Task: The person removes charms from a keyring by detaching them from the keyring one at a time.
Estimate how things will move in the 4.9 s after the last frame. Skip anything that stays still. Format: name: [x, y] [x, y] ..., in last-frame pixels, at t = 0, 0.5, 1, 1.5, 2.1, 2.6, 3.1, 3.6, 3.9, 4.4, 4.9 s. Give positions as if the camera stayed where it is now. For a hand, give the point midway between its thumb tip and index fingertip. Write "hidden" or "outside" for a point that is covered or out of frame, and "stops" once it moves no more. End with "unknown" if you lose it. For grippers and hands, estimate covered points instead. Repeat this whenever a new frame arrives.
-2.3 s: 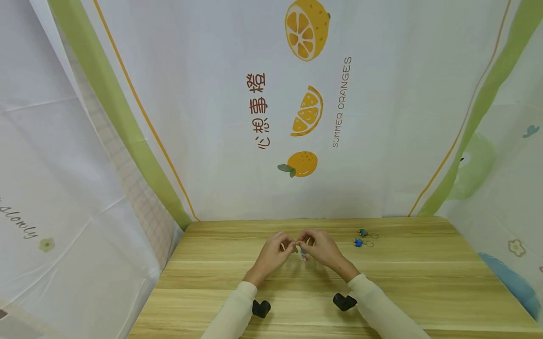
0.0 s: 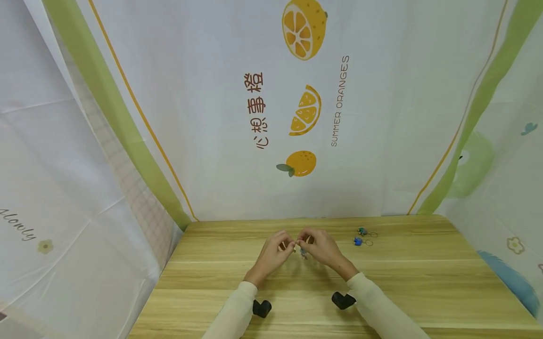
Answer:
keyring with silver keys: [295, 248] [297, 247] [298, 248] [296, 246] [295, 247] [292, 245] [289, 244] [284, 245] [281, 245] [277, 243] [271, 238]
pale blue and pink figure charm: [304, 253] [303, 253] [303, 253] [306, 252] [309, 248] [313, 246] [318, 244] [327, 243] [334, 242] [345, 242] [353, 243]
left hand: [292, 246] [293, 246] [293, 246] [294, 246] [291, 244] [288, 241] [284, 241] [279, 241] [277, 241] [272, 238] [267, 236]
right hand: [293, 243] [294, 242] [293, 243] [297, 240] [302, 237] [306, 234] [312, 233] [321, 231] [328, 231] [339, 231] [347, 233]

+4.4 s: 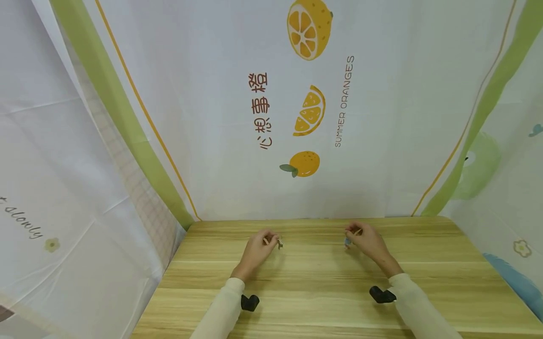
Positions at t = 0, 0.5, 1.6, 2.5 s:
keyring with silver keys: [280, 243] [274, 238] [278, 252] [276, 255]
pale blue and pink figure charm: [348, 243] [356, 244] [366, 246] [370, 249]
left hand: [275, 239] [270, 236] [271, 253] [269, 257]
right hand: [342, 232] [350, 233] [365, 236] [382, 246]

